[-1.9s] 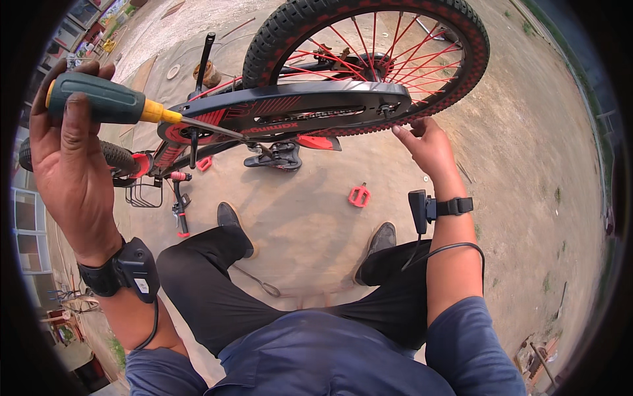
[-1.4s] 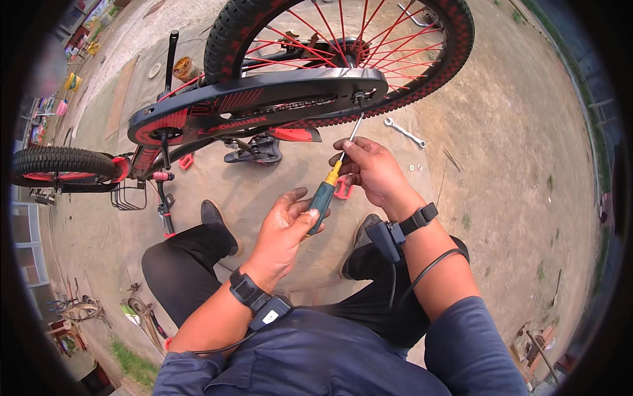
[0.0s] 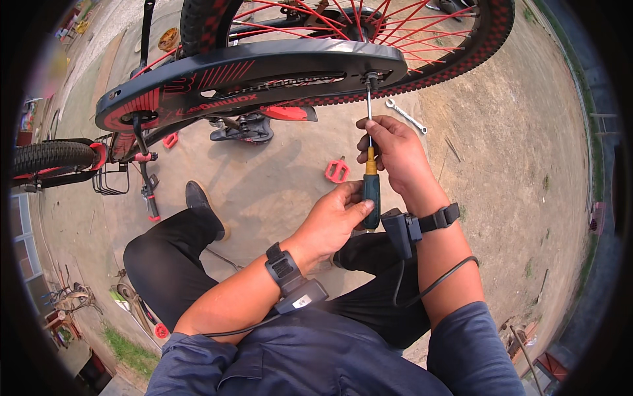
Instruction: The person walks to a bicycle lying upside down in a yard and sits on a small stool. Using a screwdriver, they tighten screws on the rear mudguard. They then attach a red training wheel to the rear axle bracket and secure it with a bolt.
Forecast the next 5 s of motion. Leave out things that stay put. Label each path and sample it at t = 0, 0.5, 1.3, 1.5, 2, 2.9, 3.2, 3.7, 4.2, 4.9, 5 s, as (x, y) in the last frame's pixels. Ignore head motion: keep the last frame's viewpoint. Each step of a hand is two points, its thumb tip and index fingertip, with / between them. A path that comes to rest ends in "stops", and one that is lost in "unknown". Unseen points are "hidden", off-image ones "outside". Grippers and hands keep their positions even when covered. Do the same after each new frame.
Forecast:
green and yellow screwdriver: (371, 164) (373, 164) (377, 163) (381, 163) (381, 163) (381, 162) (380, 163) (380, 162) (339, 193) (279, 217) (279, 223)
left hand: (371, 202)/(374, 186) (371, 201)/(377, 186) (386, 209)/(384, 197) (391, 210)/(390, 197) (393, 211)/(389, 195) (394, 210)/(393, 196) (394, 210)/(391, 197) (395, 210)/(389, 199) (307, 241)/(300, 209) (199, 315)/(205, 311) (205, 311)/(211, 307)
right hand: (369, 122)/(357, 126) (370, 121)/(360, 126) (374, 118)/(363, 125) (376, 118)/(363, 125) (375, 117)/(363, 125) (376, 117)/(364, 125) (375, 116)/(363, 125) (376, 118)/(364, 126) (326, 160)/(330, 169) (280, 210)/(281, 210) (280, 219)/(280, 220)

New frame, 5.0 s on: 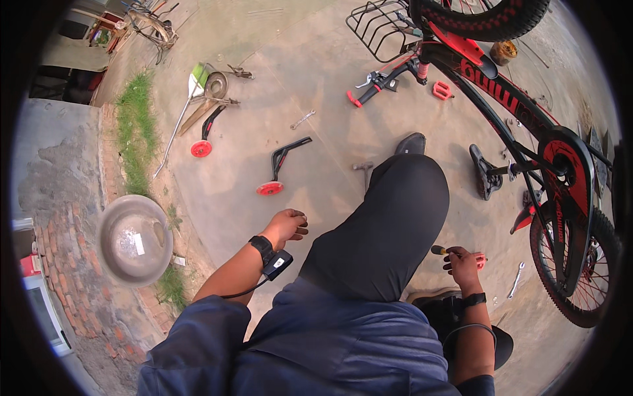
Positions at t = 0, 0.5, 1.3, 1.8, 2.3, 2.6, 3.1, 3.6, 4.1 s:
green and yellow screwdriver: (444, 251) hidden hidden hidden (434, 245) (423, 257) stops
red training wheel with black bracket: (275, 170) (274, 166) (275, 166) (284, 164) (287, 126) (313, 38) (514, 249) (516, 296) (512, 318)
left hand: (305, 217)/(306, 217) (277, 201)/(271, 187) (267, 197)/(268, 191) (273, 187)/(274, 182) (226, 122)/(240, 102) (172, 70)/(212, 7) (340, 194)/(403, 133) (402, 279)/(440, 230) (404, 273)/(438, 245)
right hand: (451, 254)/(447, 251) (442, 251)/(438, 249) (444, 243)/(440, 241) (436, 247)/(434, 246) (437, 259)/(439, 256) (479, 227)/(481, 207) (551, 293)/(546, 268) (557, 290)/(560, 273) (562, 301)/(569, 286)

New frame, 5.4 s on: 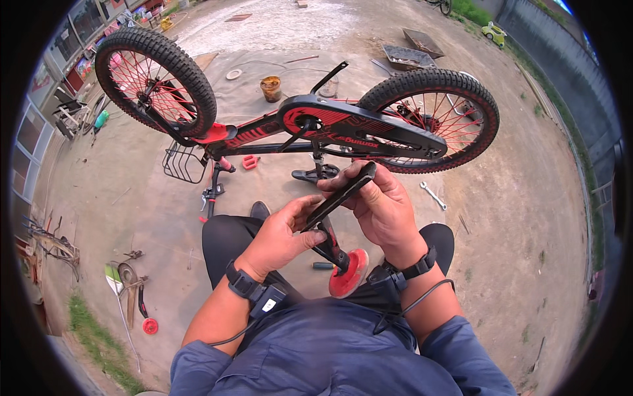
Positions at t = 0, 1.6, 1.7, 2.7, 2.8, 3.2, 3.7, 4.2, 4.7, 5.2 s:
red training wheel with black bracket: (333, 243) (323, 226) (323, 226) (397, 222) (396, 224) (399, 222) (412, 190) (431, 163) (407, 162) (414, 143)
left hand: (325, 235)/(320, 199) (333, 238)/(319, 213) (333, 238)/(319, 213) (392, 220)/(393, 218) (394, 218)/(394, 214) (415, 195)/(411, 190) (429, 163)/(435, 169) (439, 149)/(444, 149) (423, 142)/(429, 143) (422, 116)/(436, 126)
right hand: (367, 181)/(349, 171) (366, 211)/(350, 174) (367, 211)/(350, 174) (420, 190)/(415, 184) (430, 183)/(422, 180) (437, 178)/(432, 179) (426, 178)/(411, 180) (417, 174)/(405, 175) (419, 170)/(407, 169) (426, 161)/(416, 159)

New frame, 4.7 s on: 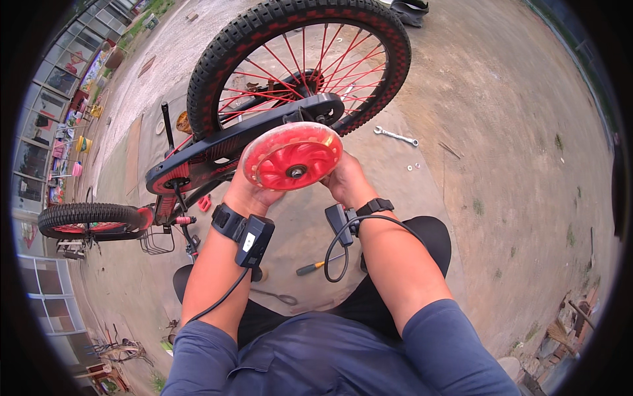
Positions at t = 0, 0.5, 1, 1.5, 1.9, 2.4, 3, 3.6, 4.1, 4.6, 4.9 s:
red training wheel with black bracket: (294, 153) (274, 135) (283, 108) (297, 103) (297, 116) (289, 92) (285, 87) (287, 86) (290, 92) (291, 96) (308, 106)
left hand: (275, 134)/(289, 125) (231, 117)/(271, 104) (256, 92)/(287, 81) (281, 87)/(302, 79) (281, 94)/(301, 87) (271, 83)/(296, 73) (262, 71)/(292, 67) (263, 70)/(294, 66) (263, 78)/(295, 74) (265, 86)/(295, 77) (289, 93)/(313, 87)
right hand: (331, 141)/(318, 146) (325, 131)/(314, 134) (322, 132)/(310, 134) (326, 129)/(320, 127) (319, 125)/(320, 116) (320, 122)/(316, 114) stops

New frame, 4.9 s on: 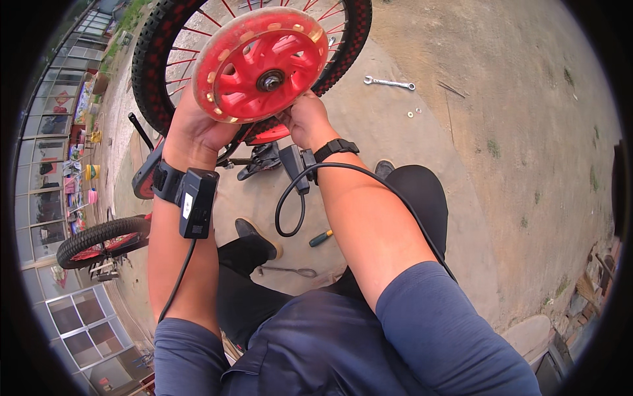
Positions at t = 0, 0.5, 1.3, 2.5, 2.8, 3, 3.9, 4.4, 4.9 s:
red training wheel with black bracket: (262, 69) (290, 74) (304, 72) (252, 237) (289, 215) (263, 240) (199, 297) (246, 321) (270, 336)
left hand: (218, 64)/(246, 48) (234, 60)/(260, 50) (241, 60)/(269, 51) (225, 233)/(226, 238) (215, 250)/(224, 249) (185, 293)/(192, 288) (179, 351)/(174, 342) (222, 341)/(223, 336) (253, 347)/(252, 347)
right hand: (290, 85)/(284, 79) (289, 85)/(286, 80) (287, 88)/(287, 78) (470, 4)/outside (357, 72)/(332, 57) (191, 270)/(204, 225) (169, 362)/(164, 324) (227, 351)/(206, 354) (221, 357)/(206, 349)

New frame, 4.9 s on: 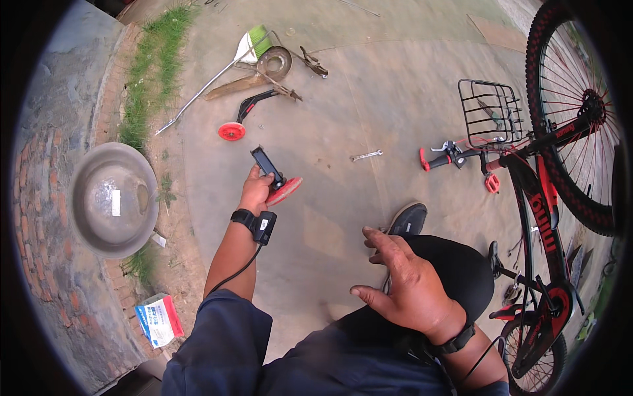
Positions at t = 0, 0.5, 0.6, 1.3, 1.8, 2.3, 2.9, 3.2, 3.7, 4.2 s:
red training wheel with black bracket: (276, 180) (255, 150) (256, 149) (263, 153) (296, 242) (321, 249) (315, 219) stops
small silver nut: hidden hidden hidden hidden (308, 172) (349, 219) (349, 219) (326, 238) (296, 262) (303, 267)
left hand: (271, 175)/(265, 162) (255, 144)/(254, 135) (257, 141)/(255, 134) (264, 149)/(263, 143) (297, 234)/(294, 223) (322, 240)/(319, 226) (312, 222)/(317, 210) (311, 224)/(313, 212) (296, 263)/(293, 258) (300, 262)/(301, 264)
right hand: (360, 291)/(370, 231) (402, 280)/(424, 204) (430, 257)/(455, 187) (509, 208)/(515, 179) (511, 209)/(513, 188) (508, 229)/(507, 212) (509, 241)/(509, 230) (508, 242)/(506, 230) (507, 237)/(506, 225) (508, 236)/(508, 225)

